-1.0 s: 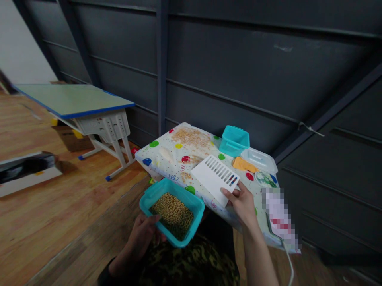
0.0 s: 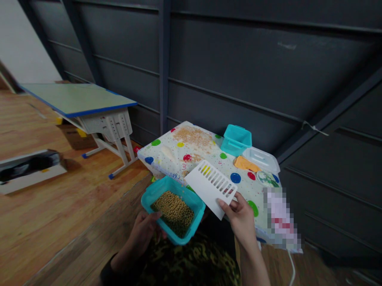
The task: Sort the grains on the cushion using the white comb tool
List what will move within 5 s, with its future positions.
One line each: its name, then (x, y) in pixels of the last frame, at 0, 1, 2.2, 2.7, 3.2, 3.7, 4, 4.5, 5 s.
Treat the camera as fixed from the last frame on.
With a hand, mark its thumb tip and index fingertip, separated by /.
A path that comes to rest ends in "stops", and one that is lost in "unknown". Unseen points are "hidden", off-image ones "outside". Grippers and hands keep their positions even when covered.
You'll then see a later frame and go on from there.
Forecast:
white slotted comb tool: (211, 188) (210, 182) (203, 180) (206, 175) (215, 161) (206, 150) (202, 151) (200, 155) (199, 156)
left hand: (161, 212)/(158, 231) (159, 210)/(153, 230) (158, 209)/(152, 229) (158, 208)/(152, 227) (158, 208)/(151, 227) (159, 208)/(152, 228) stops
right hand: (218, 198)/(222, 190) (216, 191)/(220, 185) (211, 189)/(214, 182) (211, 183)/(215, 178) (222, 172)/(226, 168) (217, 157)/(216, 156) (213, 158)/(211, 157) (212, 162)/(211, 162) (211, 163)/(210, 162)

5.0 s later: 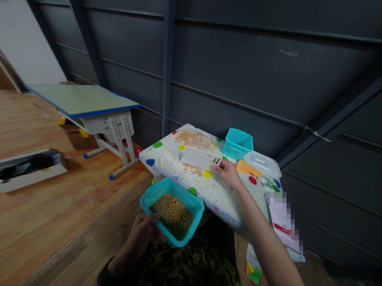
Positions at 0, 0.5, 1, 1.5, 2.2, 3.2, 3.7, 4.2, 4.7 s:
white slotted comb tool: (201, 159) (199, 160) (199, 163) (198, 167) (211, 163) (216, 172) (213, 175) (209, 178) (220, 181)
teal container with soybeans: (172, 211) (172, 211) (172, 211) (172, 212) (173, 212) (179, 216) stops
left hand: (159, 213)/(154, 232) (162, 213)/(156, 232) (160, 213)/(153, 233) (161, 213)/(154, 234) (160, 214)/(151, 233) (170, 219)/(162, 239) (172, 220)/(165, 239) (171, 219)/(161, 237) unknown
right hand: (212, 167)/(212, 165) (211, 166)/(211, 165) (211, 168)/(212, 167) (210, 173)/(209, 171) (220, 169)/(221, 169) (227, 181)/(227, 184) (225, 181)/(225, 186) (221, 184)/(222, 190) (230, 193)/(230, 195)

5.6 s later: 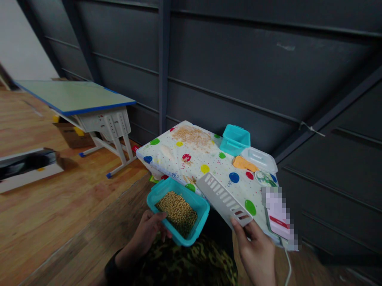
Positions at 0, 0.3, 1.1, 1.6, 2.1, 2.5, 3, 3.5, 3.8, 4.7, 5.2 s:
white slotted comb tool: (222, 199) (218, 196) (212, 191) (207, 186) (209, 179) (204, 185) (202, 164) (202, 161) (201, 161) stops
teal container with soybeans: (178, 211) (177, 210) (175, 208) (175, 208) (172, 206) stops
left hand: (170, 213)/(165, 230) (169, 212)/(163, 230) (167, 211)/(163, 229) (166, 211)/(162, 227) (163, 209)/(158, 228) (163, 209)/(155, 228) (161, 209)/(152, 228) (162, 209)/(152, 227) (162, 208)/(152, 227) (162, 208)/(157, 227) (162, 208)/(156, 227)
right hand: (233, 217)/(231, 216) (229, 211)/(227, 210) (222, 207)/(219, 208) (218, 201)/(214, 204) (220, 193)/(218, 195) (215, 196)/(214, 198) (212, 174)/(210, 176) (212, 172)/(211, 176) (211, 172)/(209, 175) (207, 170)/(207, 172) (209, 170)/(208, 170)

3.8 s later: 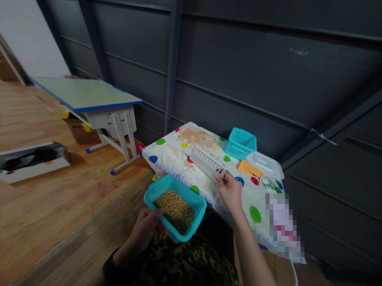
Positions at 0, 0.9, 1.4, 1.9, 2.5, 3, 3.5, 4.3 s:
white slotted comb tool: (207, 164) (202, 163) (204, 164) (200, 168) (201, 169) (198, 169) (199, 170) (196, 174)
right hand: (217, 175)/(214, 178) (213, 173)/(212, 175) (215, 173)/(213, 174) (213, 174)/(213, 176) (213, 176)/(212, 176) (210, 176)/(209, 176) (211, 178)/(209, 177) (207, 183)/(207, 181)

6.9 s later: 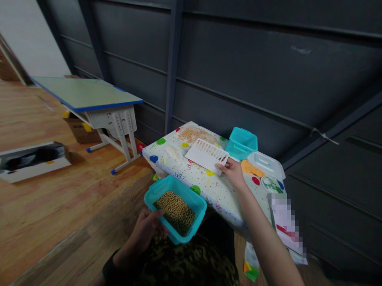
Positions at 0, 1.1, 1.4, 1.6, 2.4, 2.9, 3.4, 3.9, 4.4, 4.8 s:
white slotted comb tool: (207, 156) (206, 157) (204, 158) (204, 158) (204, 163) (206, 161) (205, 164) (206, 166) (208, 164) (212, 159)
teal container with soybeans: (175, 208) (175, 208) (175, 209) (175, 209) (178, 212) (180, 213) (181, 214) stops
left hand: (166, 211)/(158, 230) (166, 210)/(155, 230) (166, 211)/(158, 230) (165, 211)/(157, 229) (170, 213)/(163, 233) (171, 214)/(161, 235) (172, 215)/(163, 235) (174, 216)/(164, 236) stops
right hand: (214, 164)/(216, 160) (214, 165)/(215, 160) (213, 166)/(214, 162) (212, 167)/(214, 162) (214, 170)/(216, 166) (214, 170)/(216, 165) (215, 173)/(216, 168) (218, 175)/(219, 169) (219, 173)/(220, 168) (222, 170)/(224, 165)

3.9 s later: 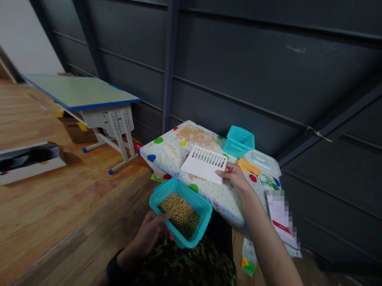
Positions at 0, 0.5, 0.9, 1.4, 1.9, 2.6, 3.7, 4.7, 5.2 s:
white slotted comb tool: (204, 164) (206, 163) (210, 158) (213, 162) (213, 162) (208, 179) (208, 172) (225, 196) (219, 190)
left hand: (173, 214)/(163, 234) (173, 215)/(161, 234) (173, 215)/(162, 235) (174, 215)/(165, 235) (174, 216)/(170, 232) (177, 217)/(172, 228) (179, 215)/(174, 221) (177, 216)/(172, 229) (176, 214)/(170, 230)
right hand: (216, 173)/(217, 167) (217, 172)/(218, 166) (220, 168)/(222, 163) (224, 170)/(224, 166) (224, 168)/(226, 163) (222, 182)/(223, 184) (221, 178)/(225, 181) (238, 208)/(237, 208) (231, 201)/(231, 201)

